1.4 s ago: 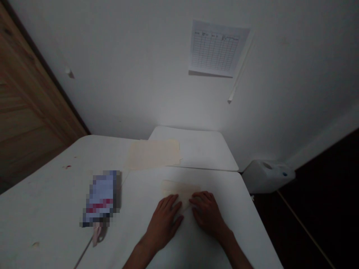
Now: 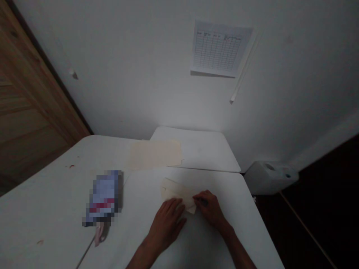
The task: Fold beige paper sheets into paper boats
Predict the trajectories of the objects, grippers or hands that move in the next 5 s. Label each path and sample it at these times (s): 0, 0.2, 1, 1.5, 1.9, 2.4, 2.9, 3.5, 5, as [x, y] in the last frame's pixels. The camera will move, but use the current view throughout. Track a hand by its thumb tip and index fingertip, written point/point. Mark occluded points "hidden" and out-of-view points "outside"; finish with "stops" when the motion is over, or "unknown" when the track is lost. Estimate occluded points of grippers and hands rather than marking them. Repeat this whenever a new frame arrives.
left hand: [182, 219]/[185, 208] [188, 215]/[190, 212] [187, 207]/[189, 210] [189, 206]/[189, 211] [190, 202]/[190, 204] [188, 200]/[188, 202] [186, 199]/[188, 201] [180, 211]/[189, 208] [182, 211]/[192, 207]
right hand: [195, 201]/[193, 199] [195, 201]/[192, 200] [195, 197]/[192, 196] [202, 211]/[196, 209] [202, 213]/[194, 208] [202, 212]/[193, 206] [200, 212]/[192, 203] [200, 211]/[193, 203] [200, 211]/[191, 200]

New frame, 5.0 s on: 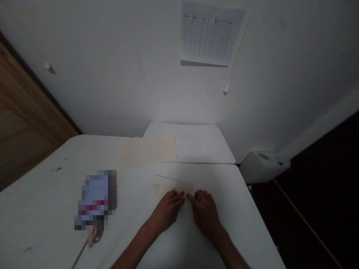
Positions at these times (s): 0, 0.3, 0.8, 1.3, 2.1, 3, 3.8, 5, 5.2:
folded beige paper sheet: [173, 187] [173, 188] [174, 190] [174, 201] [176, 204] [177, 204] [174, 208] [175, 206] [174, 205]
left hand: [178, 206]/[188, 201] [178, 206]/[186, 203] [177, 210]/[188, 204] [155, 198]/[157, 184] [158, 199]/[160, 203] [161, 207]/[169, 203] [164, 212]/[174, 204] [159, 205]/[160, 200] [157, 204]/[159, 200]
right hand: [196, 204]/[187, 195] [197, 202]/[187, 193] [194, 192]/[193, 181] [192, 192]/[189, 183] [197, 192]/[191, 193] [196, 199]/[189, 199] [180, 208]/[172, 204] [195, 205]/[188, 197] [192, 203]/[188, 198]

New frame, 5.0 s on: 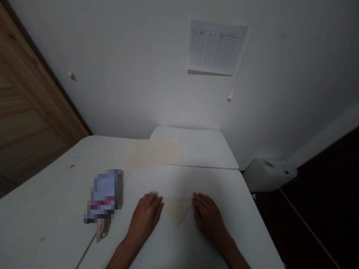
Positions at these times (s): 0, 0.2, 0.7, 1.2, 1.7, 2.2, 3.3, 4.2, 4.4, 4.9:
left hand: [163, 205]/[163, 201] [161, 205]/[162, 201] [160, 210]/[163, 199] [155, 203]/[160, 196] [152, 204]/[162, 198] [155, 210]/[163, 203] [169, 221]/[171, 203] [155, 214]/[156, 208] [158, 204]/[159, 198] [162, 205]/[165, 200]
right hand: [197, 208]/[191, 200] [195, 206]/[191, 201] [188, 210]/[186, 201] [186, 207]/[185, 199] [188, 203]/[186, 201] [188, 203]/[185, 201] [182, 210]/[177, 206] [191, 203]/[189, 203] [190, 201]/[190, 202] [189, 199]/[188, 197]

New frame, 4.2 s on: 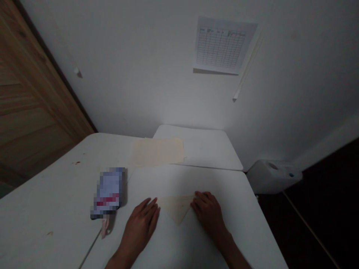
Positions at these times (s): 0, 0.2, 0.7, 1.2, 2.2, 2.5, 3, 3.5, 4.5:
folded beige paper sheet: [178, 207] [178, 207] [180, 207] [184, 203] [184, 193] [180, 192] [181, 193] [184, 193] [176, 192]
left hand: [159, 212]/[160, 207] [162, 203]/[162, 197] [165, 204]/[168, 199] [168, 202]/[167, 207] [168, 207]/[171, 199] [170, 205]/[172, 198] [169, 215]/[173, 202] [164, 216]/[167, 204] [166, 198]/[168, 191]
right hand: [195, 203]/[193, 203] [193, 201]/[193, 202] [193, 199]/[192, 197] [198, 193]/[199, 196] [204, 202]/[198, 196] [184, 208]/[180, 198] [189, 210]/[186, 195] [204, 209]/[202, 197] [178, 200]/[174, 198]

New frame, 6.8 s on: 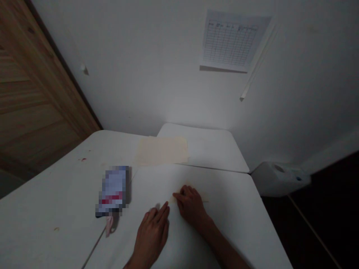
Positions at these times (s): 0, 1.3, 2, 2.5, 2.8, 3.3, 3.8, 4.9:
folded beige paper sheet: [179, 193] [180, 193] [182, 191] [182, 191] [187, 194] [187, 199] [193, 200] [194, 201]
left hand: [165, 221]/[172, 209] [166, 220]/[171, 208] [166, 207]/[175, 198] [163, 213]/[170, 204] [164, 215]/[168, 207] [180, 188]/[183, 183] [188, 199]/[194, 197] [188, 202]/[198, 195]
right hand: [179, 199]/[173, 196] [174, 202]/[173, 195] [174, 200]/[173, 195] [174, 202]/[174, 195] [198, 194]/[197, 188] [202, 196]/[203, 190] [201, 194]/[203, 195] [205, 200]/[200, 200]

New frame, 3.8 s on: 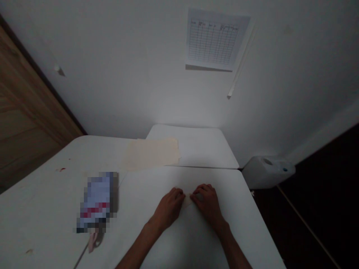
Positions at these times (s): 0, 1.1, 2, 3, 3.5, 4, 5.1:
folded beige paper sheet: [185, 202] [186, 202] [189, 201] [189, 202] [188, 203] [179, 203] [187, 190]
left hand: [180, 201]/[186, 199] [180, 204]/[190, 196] [180, 206]/[193, 203] [180, 206]/[193, 203] [180, 206]/[191, 203] [172, 218]/[172, 204] [176, 206]/[179, 202]
right hand: [193, 195]/[194, 195] [196, 201]/[192, 201] [199, 204]/[189, 195] [201, 204]/[193, 198] [208, 208]/[198, 200] [208, 207]/[199, 200] [187, 199]/[186, 201]

